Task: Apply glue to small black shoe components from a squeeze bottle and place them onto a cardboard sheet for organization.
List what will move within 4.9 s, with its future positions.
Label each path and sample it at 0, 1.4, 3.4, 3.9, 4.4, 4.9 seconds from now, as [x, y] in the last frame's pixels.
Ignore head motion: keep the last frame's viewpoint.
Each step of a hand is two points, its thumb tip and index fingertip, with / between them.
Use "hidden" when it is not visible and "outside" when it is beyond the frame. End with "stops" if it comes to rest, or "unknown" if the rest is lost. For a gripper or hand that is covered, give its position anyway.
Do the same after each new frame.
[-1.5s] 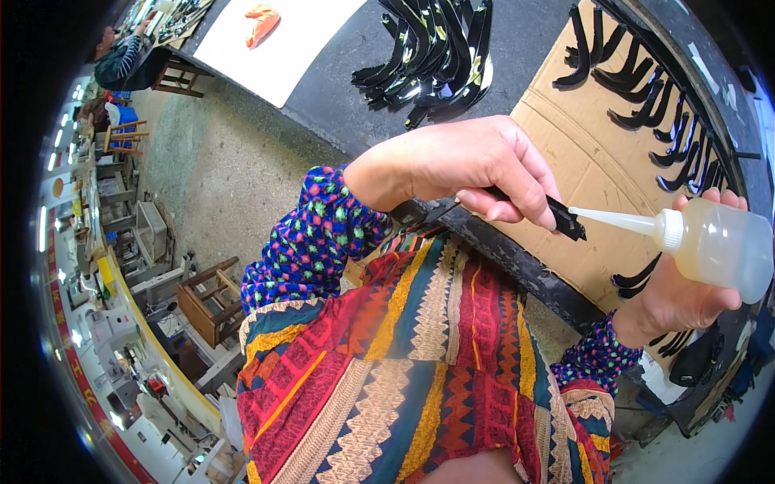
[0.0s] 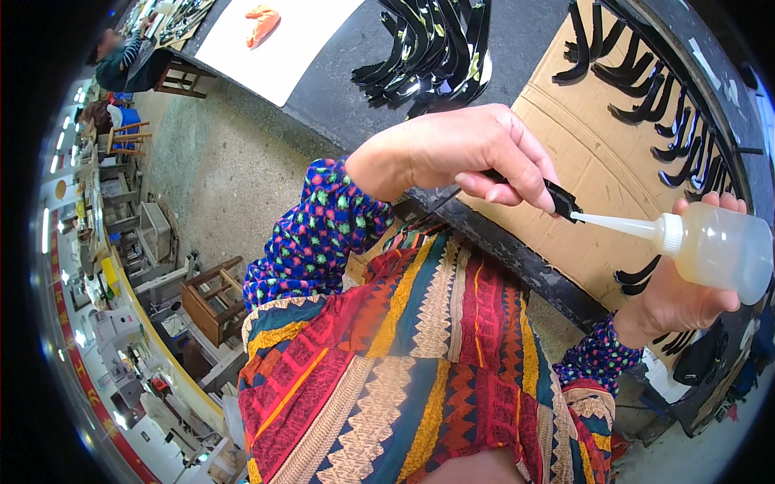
translucent glue squeeze bottle: hidden hidden hidden hidden [698, 253] [683, 310]
curved black shoe strip: [494, 177] [493, 184] [493, 179] [493, 175] [494, 172] [551, 201]

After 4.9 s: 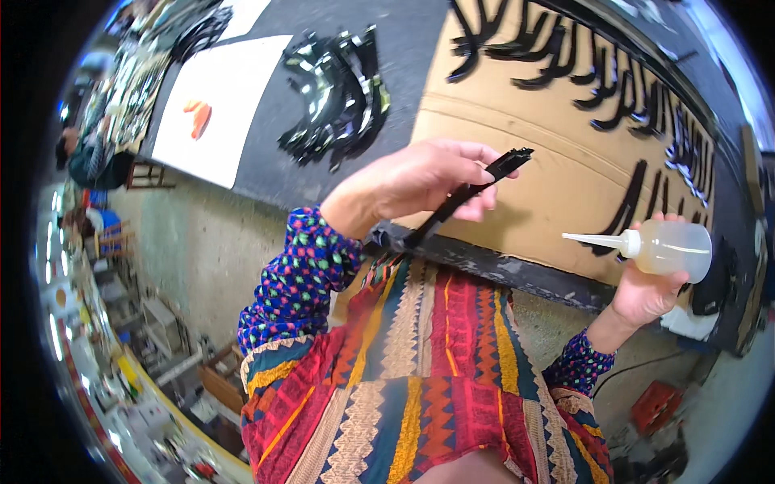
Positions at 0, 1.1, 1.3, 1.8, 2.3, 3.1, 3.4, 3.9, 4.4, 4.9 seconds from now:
translucent glue squeeze bottle: [661, 248] [676, 254] [677, 239] [655, 204] [646, 191] [654, 179] [643, 171] [648, 167] [635, 161] [628, 162]
curved black shoe strip: [460, 196] [599, 215] stops
curved black shoe strip: hidden hidden hidden hidden [346, 66] [425, 136] [425, 186] [374, 204] [358, 203] [352, 202]
left hand: [496, 173]/[514, 177] [383, 64]/[364, 57] [383, 61]/[362, 56] [361, 69]/[335, 68] [360, 55]/[351, 59] [472, 128]/[469, 126] [472, 190]/[472, 193] [413, 214]/[425, 210] [385, 211]/[395, 211] [383, 210]/[394, 208]
right hand: [687, 284]/[683, 222] [694, 284]/[695, 240] [695, 268]/[695, 221] [683, 229]/[669, 180] [677, 213]/[658, 165] [694, 215]/[671, 144] [687, 210]/[659, 135] [702, 217]/[671, 113] [687, 239]/[654, 89] [675, 240]/[649, 87]

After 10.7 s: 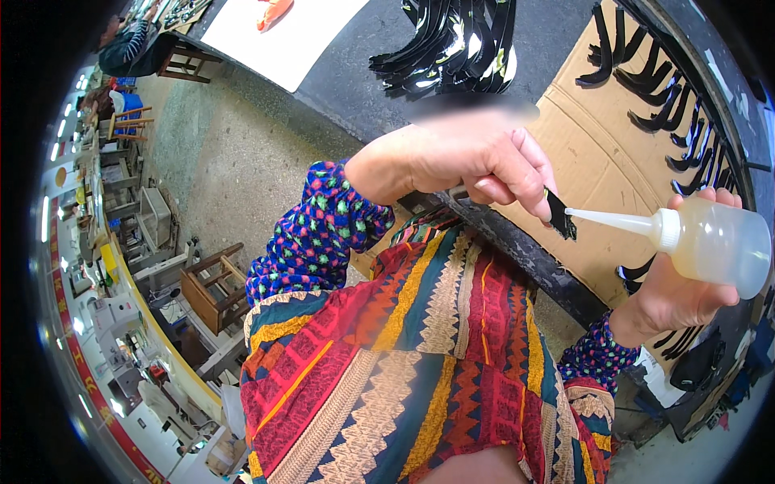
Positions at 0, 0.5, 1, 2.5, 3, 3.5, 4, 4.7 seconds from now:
translucent glue squeeze bottle: [707, 241] [704, 244] [704, 244] [682, 367] [696, 314] [706, 283] [703, 249] [698, 243]
curved black shoe strip: [503, 179] [504, 177] [506, 174] [635, 244] [643, 253] stops
left hand: [537, 211]/[545, 212] [538, 208]/[548, 207] [539, 204]/[548, 203] [656, 220]/[664, 208] [514, 37]/[499, 19] [452, 7]/outside outside [477, 0]/outside
right hand: [729, 302]/[731, 198] [727, 302]/[729, 202] [727, 302]/[728, 204] [681, 388]/[695, 357] [701, 348]/[711, 307] [718, 317]/[722, 270] [723, 289]/[721, 232] [718, 286]/[717, 221]

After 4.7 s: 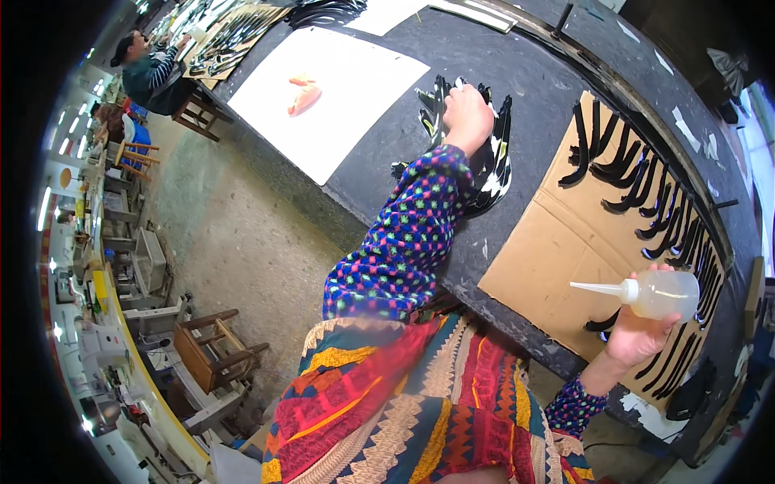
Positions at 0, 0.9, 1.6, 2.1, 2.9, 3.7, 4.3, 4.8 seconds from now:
translucent glue squeeze bottle: [659, 294] [682, 275] [678, 285] [675, 284] [669, 279] [667, 280] stops
curved black shoe strip: [461, 119] [500, 239] [480, 245] [474, 241] stops
left hand: [482, 107]/[468, 95] [540, 245]/[541, 247] [517, 260]/[518, 258] [515, 260]/[517, 258] [510, 269]/[515, 266] stops
right hand: [678, 320]/[675, 273] [705, 315]/[703, 245] [693, 338]/[705, 239] [691, 335]/[705, 236] [695, 328]/[700, 230] unknown

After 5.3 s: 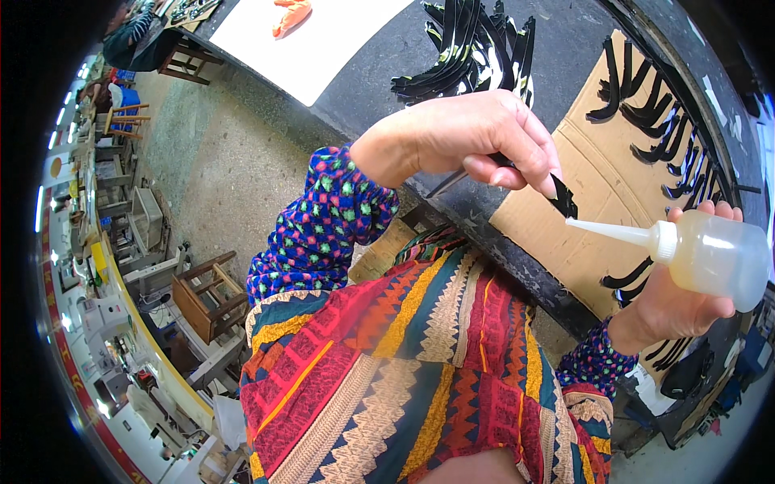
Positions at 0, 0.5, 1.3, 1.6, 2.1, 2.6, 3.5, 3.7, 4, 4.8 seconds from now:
translucent glue squeeze bottle: [706, 253] [710, 242] [707, 246] [706, 250] [704, 256] [702, 278] [670, 373] [677, 359] [684, 337] [701, 288]
curved black shoe strip: [499, 160] [507, 167] [509, 167] [510, 168] [513, 164] [533, 191] [642, 261] [637, 256] stops
left hand: [548, 187]/[552, 186] [549, 198]/[555, 197] [549, 199]/[557, 197] [552, 198]/[557, 197] [554, 193]/[559, 191] [561, 214]/[565, 211] [646, 213]/[648, 211] [643, 220]/[650, 202] [556, 91]/[555, 75] [452, 23]/[431, 25]
right hand: [728, 312]/[733, 212] [732, 301]/[735, 205] [727, 305]/[732, 209] [726, 308]/[730, 212] [723, 313]/[728, 219] [720, 334]/[730, 245] [672, 398]/[685, 369] [681, 385]/[691, 351] [689, 365]/[700, 329] [715, 318]/[717, 273]

